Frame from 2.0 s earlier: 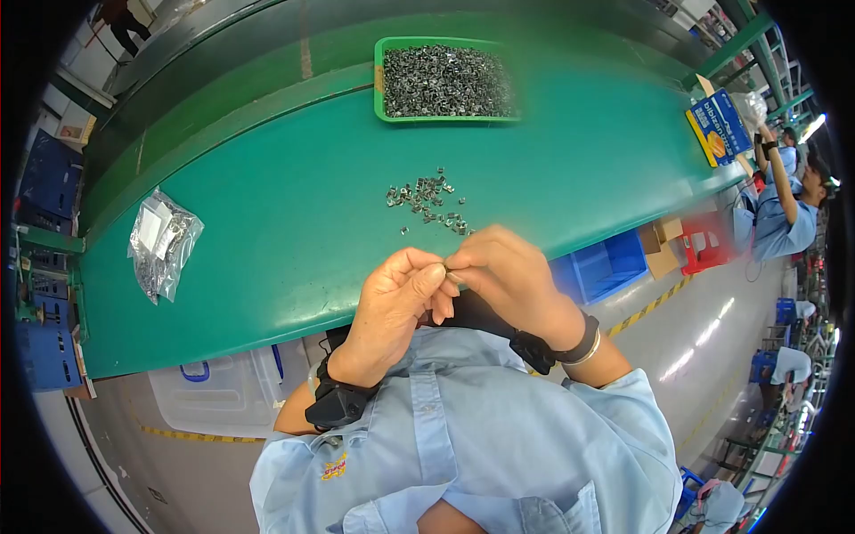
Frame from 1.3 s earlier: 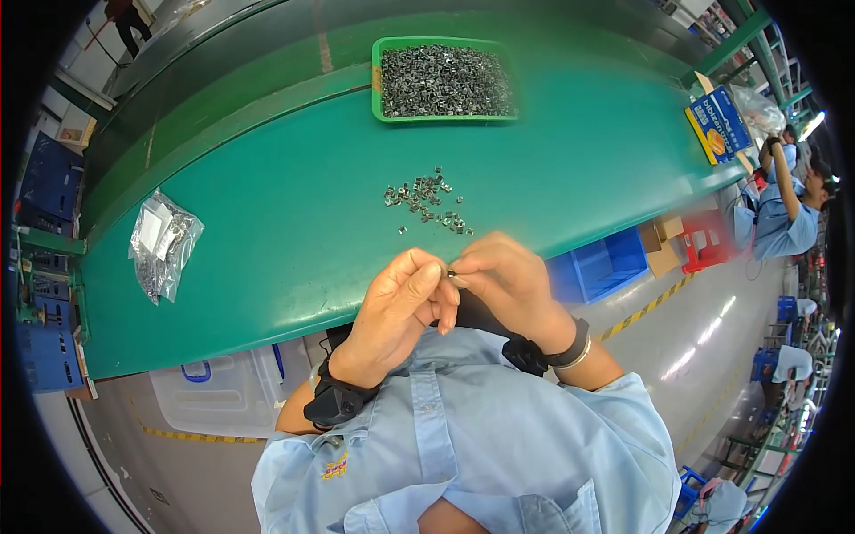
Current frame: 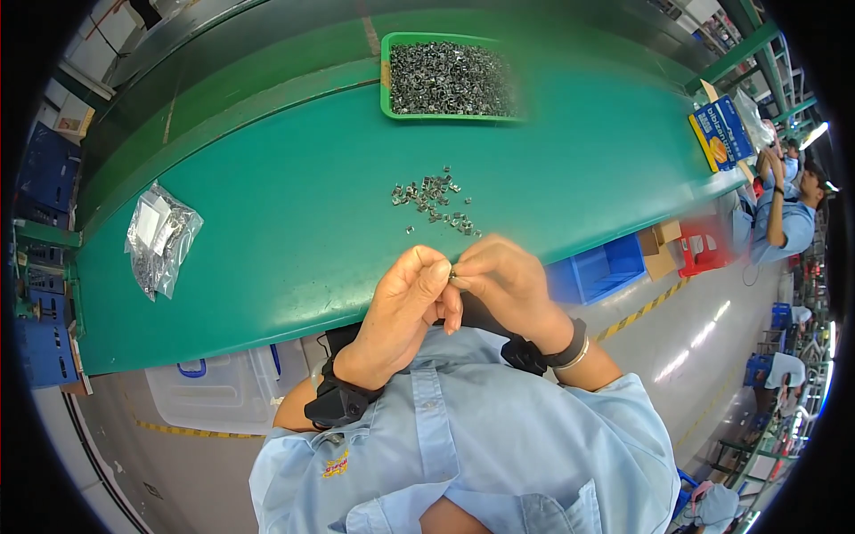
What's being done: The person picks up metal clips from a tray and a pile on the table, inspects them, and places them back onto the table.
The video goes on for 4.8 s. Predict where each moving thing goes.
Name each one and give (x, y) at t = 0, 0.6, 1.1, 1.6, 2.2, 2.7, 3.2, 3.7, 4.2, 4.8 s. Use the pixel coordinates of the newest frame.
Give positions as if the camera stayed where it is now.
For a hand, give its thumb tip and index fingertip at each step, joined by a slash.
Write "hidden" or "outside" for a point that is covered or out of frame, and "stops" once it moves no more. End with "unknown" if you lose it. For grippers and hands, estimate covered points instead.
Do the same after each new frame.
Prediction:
small metal clip: (468, 200) (468, 200) (463, 195) (459, 249) (464, 262) (475, 262) (483, 277) (489, 275) (479, 284) hidden
left hand: (437, 261)/(444, 274) (421, 242)/(440, 242) (422, 249)/(438, 247) (441, 251)/(462, 252) (441, 257)/(464, 268) (444, 255)/(465, 261) (456, 267)/(463, 273) (460, 267)/(468, 278) (457, 271)/(460, 282) (437, 257)/(455, 258)

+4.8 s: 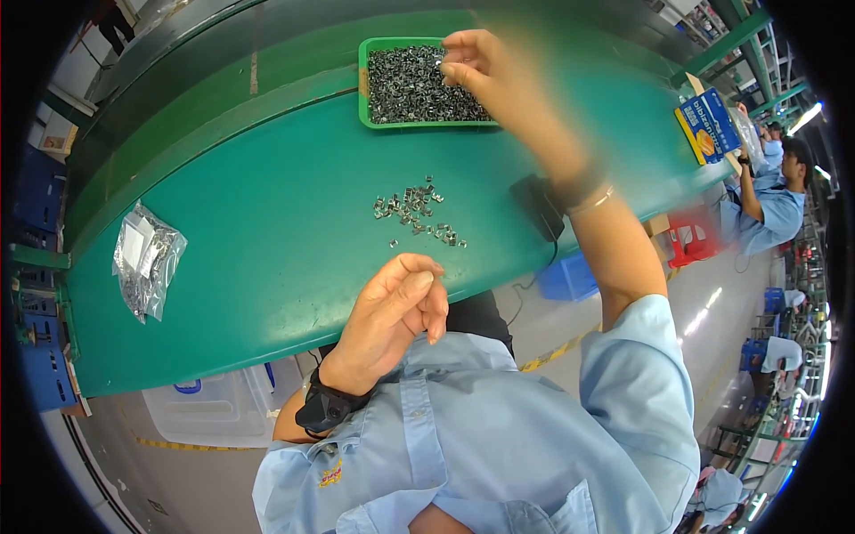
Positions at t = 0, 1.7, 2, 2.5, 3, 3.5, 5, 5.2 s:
small metal clip: hidden (442, 272) (442, 277) (447, 289) (455, 289) (453, 297) hidden hidden
left hand: (418, 270)/(437, 271) (426, 273)/(441, 272) (426, 274)/(437, 278) (433, 282)/(435, 289) (435, 285)/(443, 290) (437, 288)/(442, 293) (428, 276)/(444, 280) (426, 273)/(445, 275)
right hand: (448, 71)/(450, 69) (452, 278)/(455, 264) (448, 285)/(451, 272) (452, 298)/(454, 284) (458, 297)/(465, 283) (457, 301)/(465, 293) (432, 180)/(441, 171) (439, 184)/(444, 172)

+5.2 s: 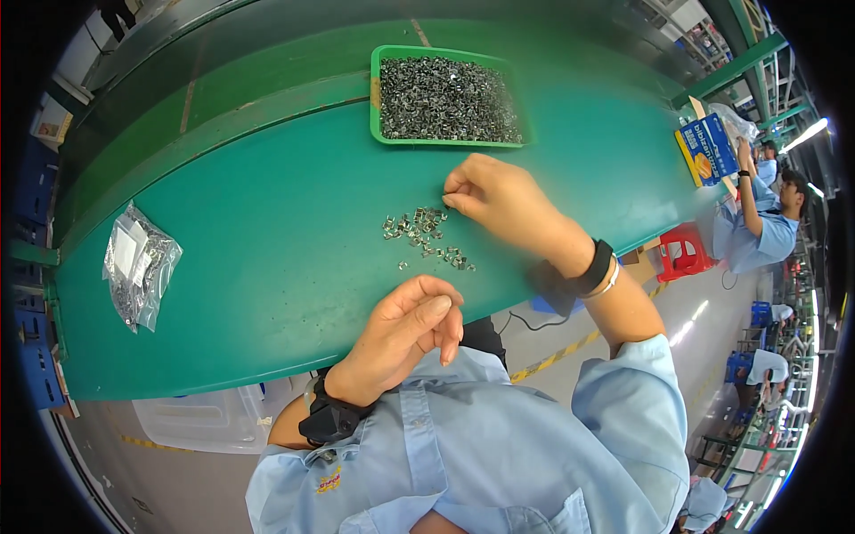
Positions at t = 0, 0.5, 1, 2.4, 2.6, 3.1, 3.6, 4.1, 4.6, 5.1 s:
small metal clip: (445, 198) (455, 283) (459, 299) (470, 329) (474, 318) (473, 325) (470, 317) hidden hidden hidden
small metal clip: hidden (445, 206) (445, 206) (445, 206) (445, 206) (445, 206) (445, 206) (445, 206) (445, 206) (452, 259)
left hand: (439, 297)/(458, 300) (437, 281)/(455, 278) (441, 297)/(454, 297) (452, 320)/(458, 325) (457, 310)/(459, 318) (450, 312)/(459, 322) (450, 303)/(457, 320) (433, 297)/(449, 299) (435, 301)/(452, 302) (435, 289)/(450, 286)
right hand: (453, 204)/(458, 192) (459, 287)/(465, 276) (461, 304)/(471, 293) (468, 330)/(476, 321) (473, 320)/(479, 310) (472, 328)/(480, 319) (468, 320)/(476, 313) (481, 173)/(483, 165) (461, 207)/(457, 194) (467, 264)/(465, 252)

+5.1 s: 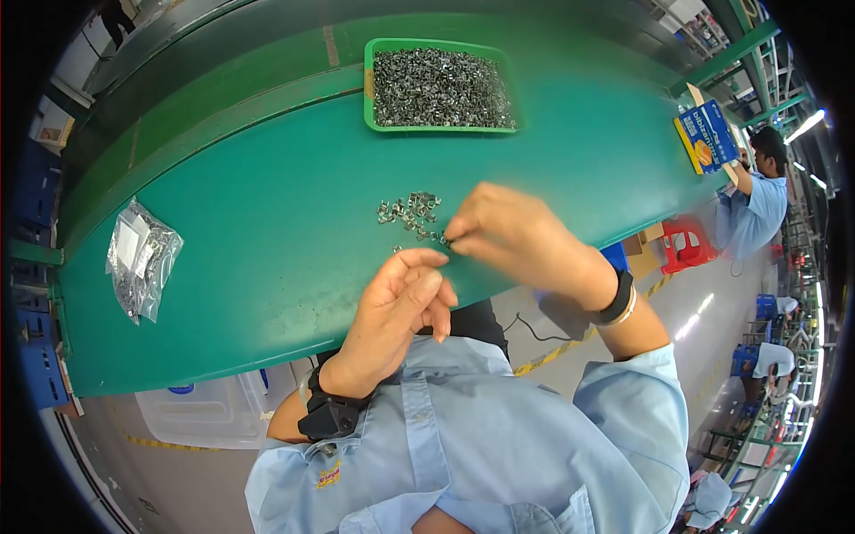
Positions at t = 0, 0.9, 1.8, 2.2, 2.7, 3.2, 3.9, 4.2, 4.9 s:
small metal clip: (446, 242) (449, 283) (464, 297) (463, 302) (458, 298) (451, 288) hidden hidden hidden
small metal clip: hidden hidden hidden (467, 250) (467, 250) (467, 250) (467, 250) (464, 251) (463, 273)
left hand: (429, 271)/(446, 269) (428, 279)/(449, 283) (449, 292)/(451, 301) (445, 291)/(455, 302) (444, 281)/(448, 295) (437, 274)/(441, 288) (403, 267)/(420, 264) (411, 266)/(427, 263) (448, 271)/(461, 275)
right hand: (462, 247)/(460, 235) (460, 288)/(466, 275) (466, 302)/(473, 291) (464, 307)/(474, 297) (461, 299)/(468, 294) (452, 293)/(461, 286) (477, 180)/(477, 170) (480, 255)/(475, 245) (466, 279)/(471, 263)

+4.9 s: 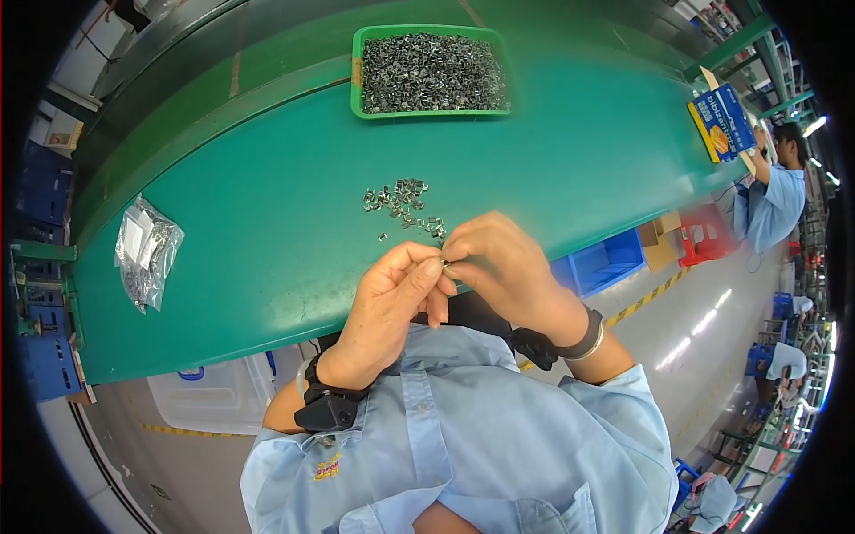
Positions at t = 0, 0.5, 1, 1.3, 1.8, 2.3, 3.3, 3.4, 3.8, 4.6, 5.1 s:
small metal clip: (444, 262) (443, 271) (443, 284) (451, 285) (448, 287) (445, 276) hidden hidden hidden hidden hidden
small metal clip: hidden hidden hidden hidden hidden hidden (444, 222) (443, 222) (447, 249) (448, 275) (445, 271)
left hand: (430, 260)/(445, 264) (430, 266)/(443, 271) (427, 274)/(439, 280) (435, 274)/(443, 278) (427, 273)/(441, 278) (426, 268)/(437, 279) (414, 272)/(433, 273) (415, 272)/(433, 273) (424, 259)/(442, 260) (434, 269)/(445, 275) (429, 268)/(439, 274)
right hand: (452, 268)/(453, 252) (456, 276)/(460, 267) (452, 291)/(457, 281) (455, 287)/(461, 277) (455, 288)/(459, 283) (450, 284)/(456, 275) (456, 225)/(451, 216) (457, 225)/(450, 215) (459, 258)/(462, 241) (457, 282)/(460, 270) (453, 278)/(455, 265)

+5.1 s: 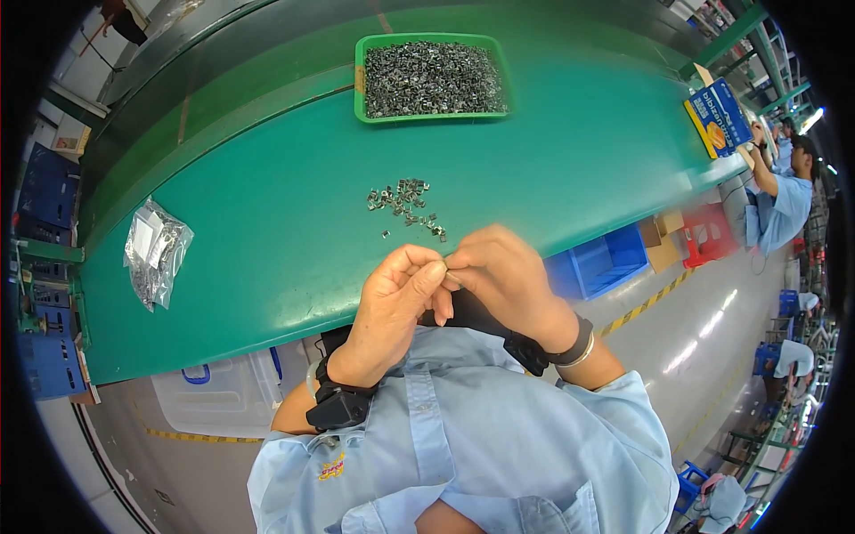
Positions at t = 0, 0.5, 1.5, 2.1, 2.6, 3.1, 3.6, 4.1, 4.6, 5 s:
small metal clip: hidden hidden hidden hidden (433, 234) (431, 264) (435, 268) (441, 283) stops
left hand: (431, 263)/(441, 268) (433, 267)/(441, 276) (424, 260)/(438, 263) (398, 255)/(413, 249) (414, 250)/(430, 249) (415, 258)/(435, 261) (418, 265)/(435, 270) (425, 275)/(434, 280) stops
right hand: (454, 272)/(455, 259) (456, 283)/(460, 267) (450, 268)/(455, 259) (454, 203)/(450, 191) (449, 240)/(448, 226) (443, 270)/(441, 257) (445, 277)/(446, 264) (447, 290)/(448, 276) (453, 291)/(457, 280) (450, 291)/(452, 283)

